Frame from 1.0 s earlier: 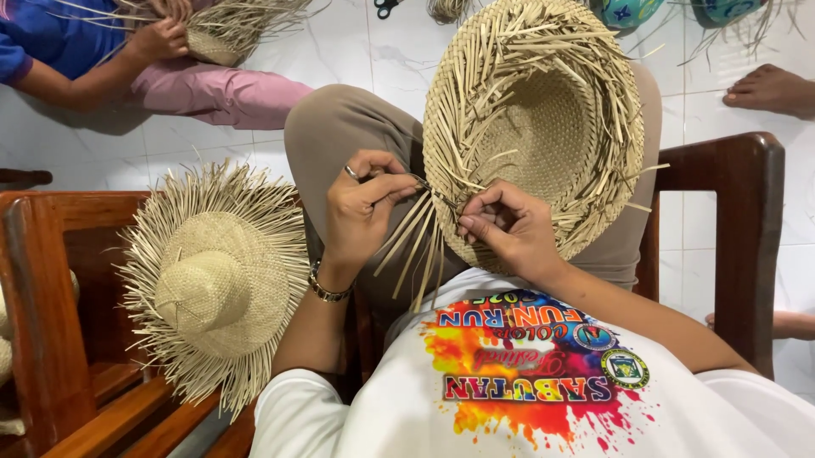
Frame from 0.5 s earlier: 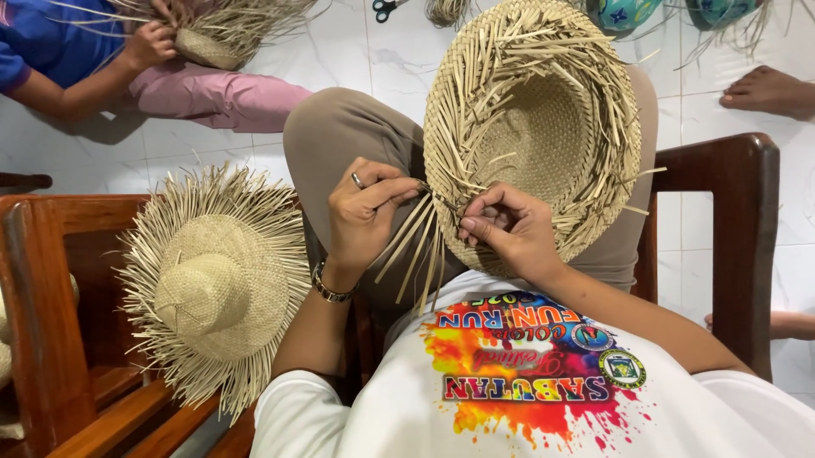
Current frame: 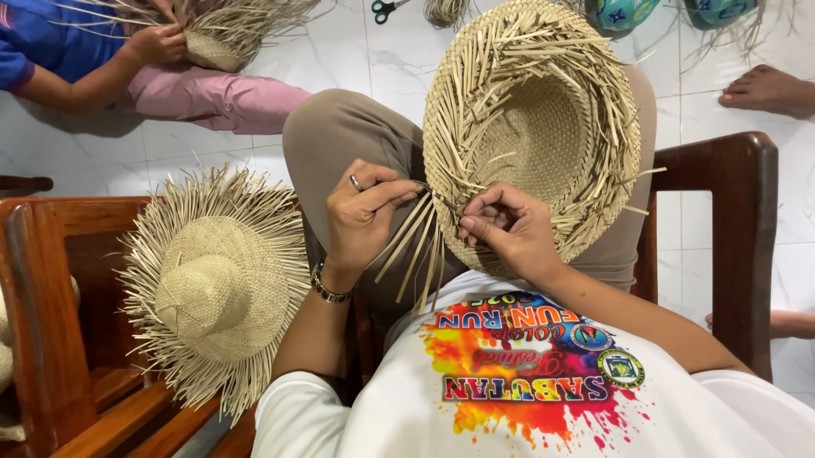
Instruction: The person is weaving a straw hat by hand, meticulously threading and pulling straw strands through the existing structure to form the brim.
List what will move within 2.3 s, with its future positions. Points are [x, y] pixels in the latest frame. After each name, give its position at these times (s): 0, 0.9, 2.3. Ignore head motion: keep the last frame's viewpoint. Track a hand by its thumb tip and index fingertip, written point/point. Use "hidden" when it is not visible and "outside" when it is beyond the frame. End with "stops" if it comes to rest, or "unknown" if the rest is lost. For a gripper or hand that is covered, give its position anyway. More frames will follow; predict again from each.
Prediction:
left hand: [414, 186]/[419, 187] [432, 199]/[437, 206] [445, 194]/[449, 201]
right hand: [465, 222]/[469, 211] [457, 220]/[461, 212] [499, 235]/[489, 240]

